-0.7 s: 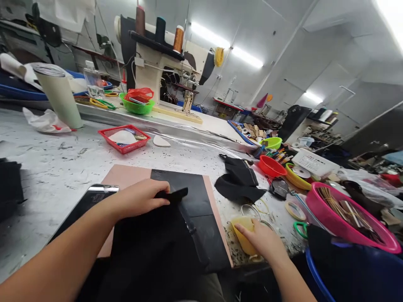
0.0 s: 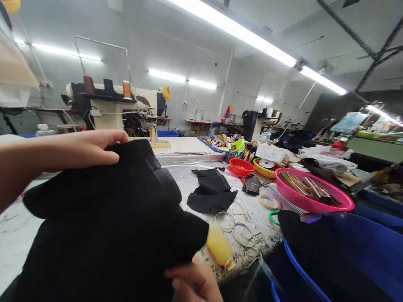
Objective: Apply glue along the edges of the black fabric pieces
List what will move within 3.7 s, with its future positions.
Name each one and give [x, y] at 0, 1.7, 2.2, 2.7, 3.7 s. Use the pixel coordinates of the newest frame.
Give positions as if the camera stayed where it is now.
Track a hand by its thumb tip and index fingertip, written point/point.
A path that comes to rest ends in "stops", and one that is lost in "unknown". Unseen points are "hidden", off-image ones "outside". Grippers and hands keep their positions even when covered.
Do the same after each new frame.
black fabric piece: [113, 231] [201, 197] stops
left hand: [124, 147]/[124, 147] [44, 262]/[58, 256] outside outside unknown

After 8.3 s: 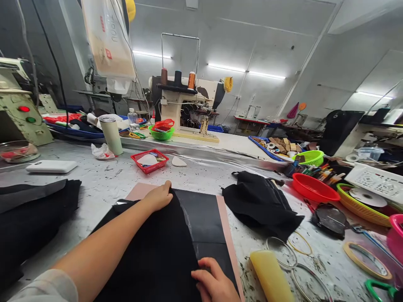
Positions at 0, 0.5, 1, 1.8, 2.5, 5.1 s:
yellow glue bottle: [271, 277] [264, 269] [230, 220] [173, 185] [189, 211] [276, 278]
black fabric piece: [154, 256] [156, 261] [156, 250] [162, 244] [159, 267] [167, 190]
left hand: [167, 194]/[171, 190] [167, 196]/[171, 199] [165, 197]/[166, 198] [162, 200]/[161, 195] [165, 197]/[162, 194] [181, 130]/[182, 122]
right hand: [203, 282]/[190, 274] [251, 271]/[250, 262] [226, 216]/[230, 212] [167, 190]/[175, 180] [184, 219]/[190, 202] [223, 244]/[223, 243]

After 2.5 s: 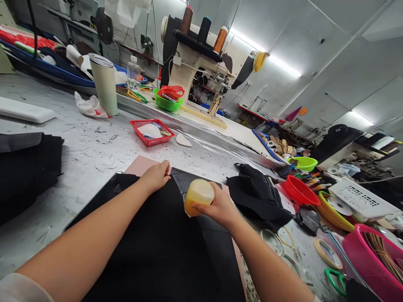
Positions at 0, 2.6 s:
yellow glue bottle: [198, 197] [274, 267]
black fabric piece: [157, 247] [207, 178]
left hand: [168, 177]/[167, 173] [237, 99]/[234, 88]
right hand: [194, 205]/[200, 188] [259, 246]/[251, 242]

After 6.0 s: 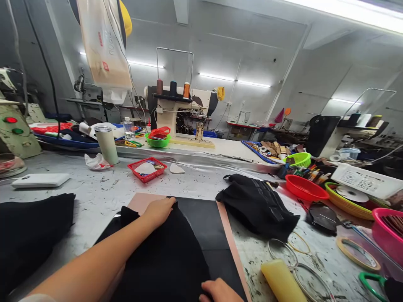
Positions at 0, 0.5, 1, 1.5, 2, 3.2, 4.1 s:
yellow glue bottle: [282, 282] [283, 282] [189, 201] [173, 193] [187, 208] [231, 299] [178, 199]
black fabric piece: [161, 260] [162, 267] [164, 255] [164, 251] [170, 264] [162, 289] [166, 262]
left hand: [170, 208]/[173, 205] [165, 209]/[168, 212] [162, 209]/[164, 210] [162, 210]/[164, 209] [164, 209]/[165, 207] [166, 206]/[166, 206] [163, 210]/[164, 208]

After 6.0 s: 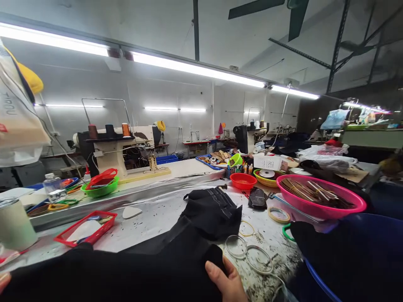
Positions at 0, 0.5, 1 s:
black fabric piece: [126, 273] [138, 236] [175, 205]
right hand: [208, 263]/[204, 256] [211, 267]/[203, 255] [199, 233]/[189, 213]

